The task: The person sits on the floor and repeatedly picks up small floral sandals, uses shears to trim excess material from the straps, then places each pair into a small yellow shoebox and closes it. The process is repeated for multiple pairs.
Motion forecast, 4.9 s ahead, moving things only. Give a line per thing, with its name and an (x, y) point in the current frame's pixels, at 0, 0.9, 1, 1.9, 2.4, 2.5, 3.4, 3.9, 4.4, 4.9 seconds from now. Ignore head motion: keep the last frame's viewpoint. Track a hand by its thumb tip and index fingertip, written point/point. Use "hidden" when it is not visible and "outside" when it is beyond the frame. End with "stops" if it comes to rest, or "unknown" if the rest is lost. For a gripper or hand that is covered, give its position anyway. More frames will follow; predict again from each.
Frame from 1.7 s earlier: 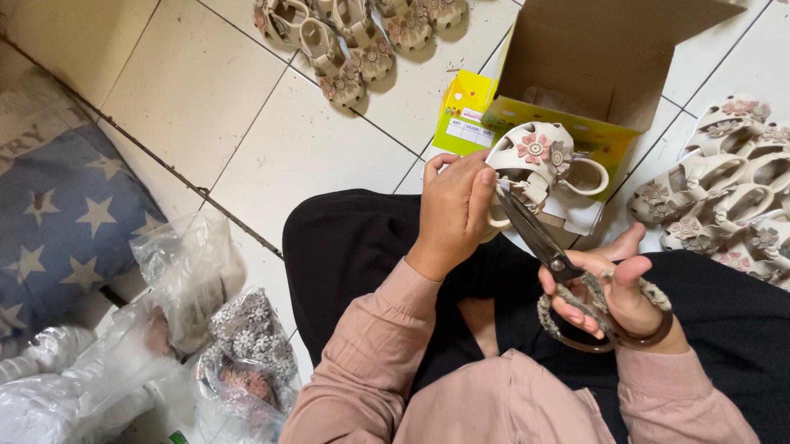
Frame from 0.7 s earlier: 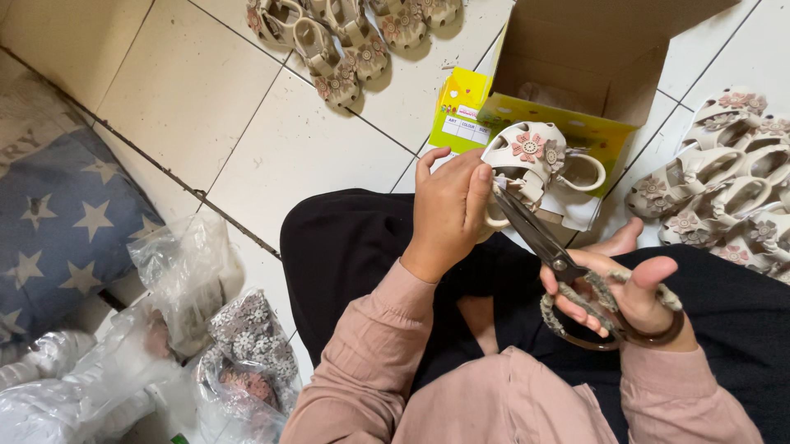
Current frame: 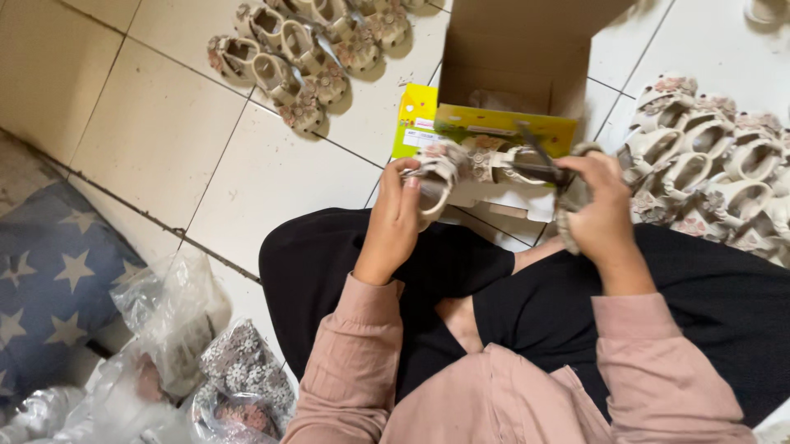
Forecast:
large metal shears: (555, 176) (564, 246) (560, 224) (523, 271) (526, 290) (525, 287) (544, 269) (542, 252) (574, 229) (508, 167)
cream floral sandal: (434, 176) (400, 181) stops
cream floral sandal: (500, 163) (450, 168) (446, 168) (413, 155) (410, 164) (411, 163) (415, 157) (429, 157) (411, 148) (443, 160)
left hand: (411, 179)/(414, 166) (414, 158)/(478, 145) (402, 156)/(472, 146) (410, 188)/(437, 124) (437, 225)/(424, 125) (440, 224)/(425, 126) (438, 205)/(425, 140) (450, 203)/(420, 140) (365, 155)/(432, 132) (402, 156)/(466, 141)
right hand: (560, 196)/(564, 164) (520, 245)/(543, 223) (528, 225)/(549, 203) (523, 310)/(513, 246) (548, 350)/(514, 286) (545, 350)/(514, 282) (567, 309)/(519, 273) (591, 277)/(513, 260) (550, 252)/(554, 219) (517, 207)/(516, 201)

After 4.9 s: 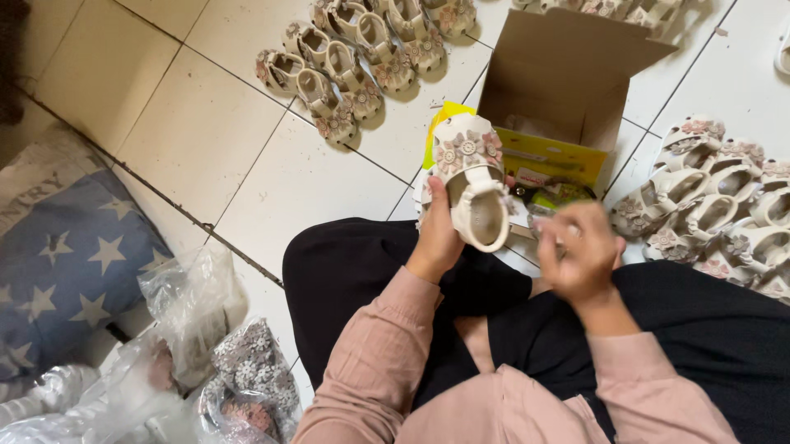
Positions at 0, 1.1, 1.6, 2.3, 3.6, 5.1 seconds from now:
cream floral sandal: (422, 197) (422, 197) (434, 192) (451, 185) (539, 133) (533, 147)
cream floral sandal: (472, 180) (582, 162) (549, 128) (548, 109) stops
yellow-green shoebox: (547, 126) (547, 126) (545, 138) (542, 134) (542, 134) (539, 141)
left hand: (430, 174)/(493, 165) (503, 181)/(505, 141) (488, 170)/(482, 165) (463, 224)/(436, 152) (480, 136)/(487, 78) (482, 139)/(472, 99)
right hand: (538, 233)/(537, 226) (616, 200)/(591, 174) (570, 149)/(571, 138) (595, 138)/(596, 128) (574, 161)/(562, 132) (604, 138)/(601, 119)

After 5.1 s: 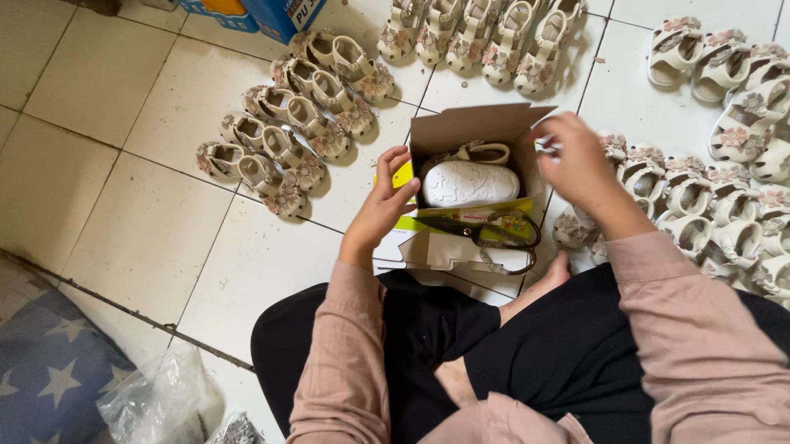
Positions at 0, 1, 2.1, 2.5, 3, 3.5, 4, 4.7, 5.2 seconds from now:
large metal shears: (476, 233) (476, 233) (476, 233) (476, 233) (476, 233) (476, 233) (476, 233) (486, 286) (469, 290)
yellow-green shoebox: (474, 179) (468, 179) (541, 147) outside outside outside stops
yellow-green shoebox: hidden hidden (401, 177) (401, 177) (401, 177) (401, 177) (401, 177) (459, 193) (452, 174)
left hand: (423, 188)/(406, 153) (441, 222)/(436, 189) (535, 212)/(524, 163) (533, 248)/(524, 204) (397, 217)/(375, 188) (397, 220)/(376, 191) (446, 248)/(450, 214) (458, 296)/(469, 277) (391, 218)/(362, 194)
right hand: (530, 166)/(522, 150) (495, 223)/(498, 150) (538, 208)/(606, 156) outside outside outside (533, 204)/(533, 183) (511, 200)/(525, 183) (521, 183)/(522, 173)

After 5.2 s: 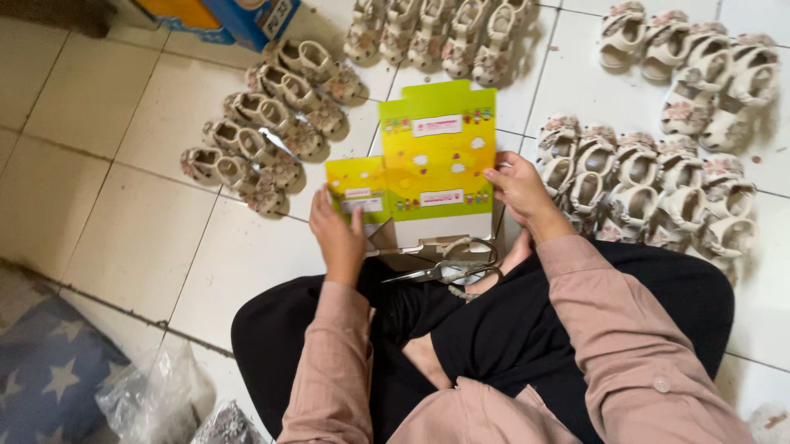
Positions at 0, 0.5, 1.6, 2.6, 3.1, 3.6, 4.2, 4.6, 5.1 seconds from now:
yellow-green shoebox: (426, 166) (409, 123) (399, 167) (429, 186) (428, 194) (420, 179) (419, 192) (416, 196) (421, 188)
cream floral sandal: (695, 90) (695, 90) (695, 90) (695, 90) (695, 90) (695, 90) (695, 90) (695, 90) (651, 116)
cream floral sandal: (738, 104) (738, 104) (738, 104) (738, 104) (738, 104) (738, 104) (738, 104) (745, 101) (692, 147)
left hand: (363, 208)/(333, 187) (402, 213)/(358, 181) (393, 227)/(329, 186) (406, 189)/(371, 163) (406, 198)/(376, 168) (415, 212)/(379, 152) (403, 221)/(366, 161) (397, 223)/(360, 161) (399, 216)/(363, 159)
right hand: (487, 169)/(489, 160) (466, 251)/(457, 181) (479, 140)/(454, 121) (450, 170)/(469, 139) (447, 184)/(463, 151) (447, 209)/(463, 201) (544, 141)/(548, 148) (694, 119)/(711, 101) (680, 99)/(680, 108)

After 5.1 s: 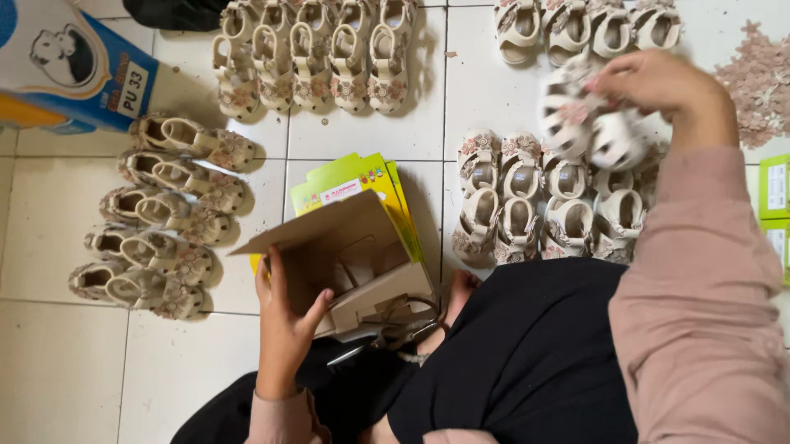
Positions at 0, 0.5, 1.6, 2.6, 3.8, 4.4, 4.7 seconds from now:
yellow-green shoebox: (339, 265) (283, 315) (283, 315) (283, 315) (283, 315) (283, 315) (322, 265)
cream floral sandal: (569, 109) (372, 272) (334, 295) (265, 350) (276, 401) (333, 308) (351, 259)
cream floral sandal: (617, 133) (400, 366) (294, 313) (212, 397) stops
left hand: (329, 291)/(269, 244) (423, 364)/(329, 308) (278, 285)/(253, 273) (253, 304)/(313, 257) (286, 342)/(346, 270) (317, 319)/(313, 261) (339, 262)/(302, 225)
right hand: (594, 82)/(597, 89) (454, 238)/(438, 257) (402, 298)/(418, 288) (395, 315)/(390, 310) (374, 370)/(350, 307) (444, 245)/(428, 238) (441, 203)/(425, 199)

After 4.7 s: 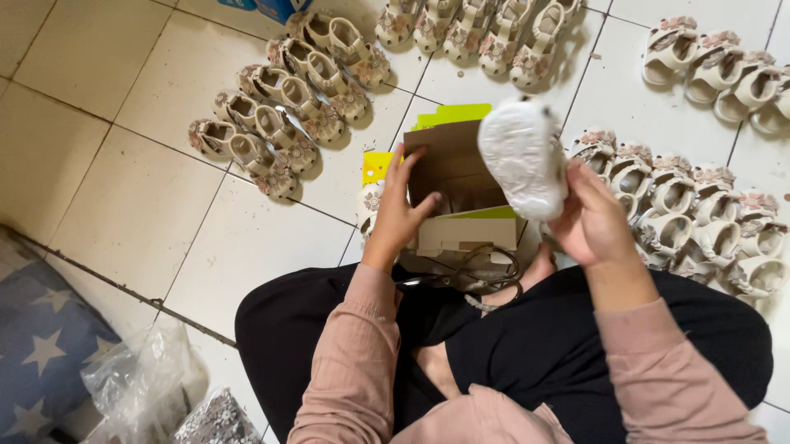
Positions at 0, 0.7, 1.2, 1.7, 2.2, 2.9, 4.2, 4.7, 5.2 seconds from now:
cream floral sandal: (525, 158) (463, 174) (457, 174) (473, 159) (473, 159) (473, 159) (473, 159) hidden hidden
cream floral sandal: (369, 210) (369, 210) (377, 222) (419, 183) (505, 148) (472, 192) (464, 183) hidden hidden
left hand: (438, 195)/(423, 149) (419, 185)/(407, 144) (371, 241)/(358, 235) (391, 216)/(392, 186) (414, 169)/(422, 150) (427, 210)/(418, 146) (430, 197)/(406, 168) (468, 219)/(445, 176) (464, 221)/(453, 166)
right hand: (569, 166)/(553, 159) (497, 175)/(494, 168) (491, 170)/(490, 161) (508, 210)/(483, 185) (519, 198)/(523, 140) (506, 209)/(473, 186) (502, 193)/(530, 135) (475, 217)/(488, 149) (479, 224)/(464, 160)

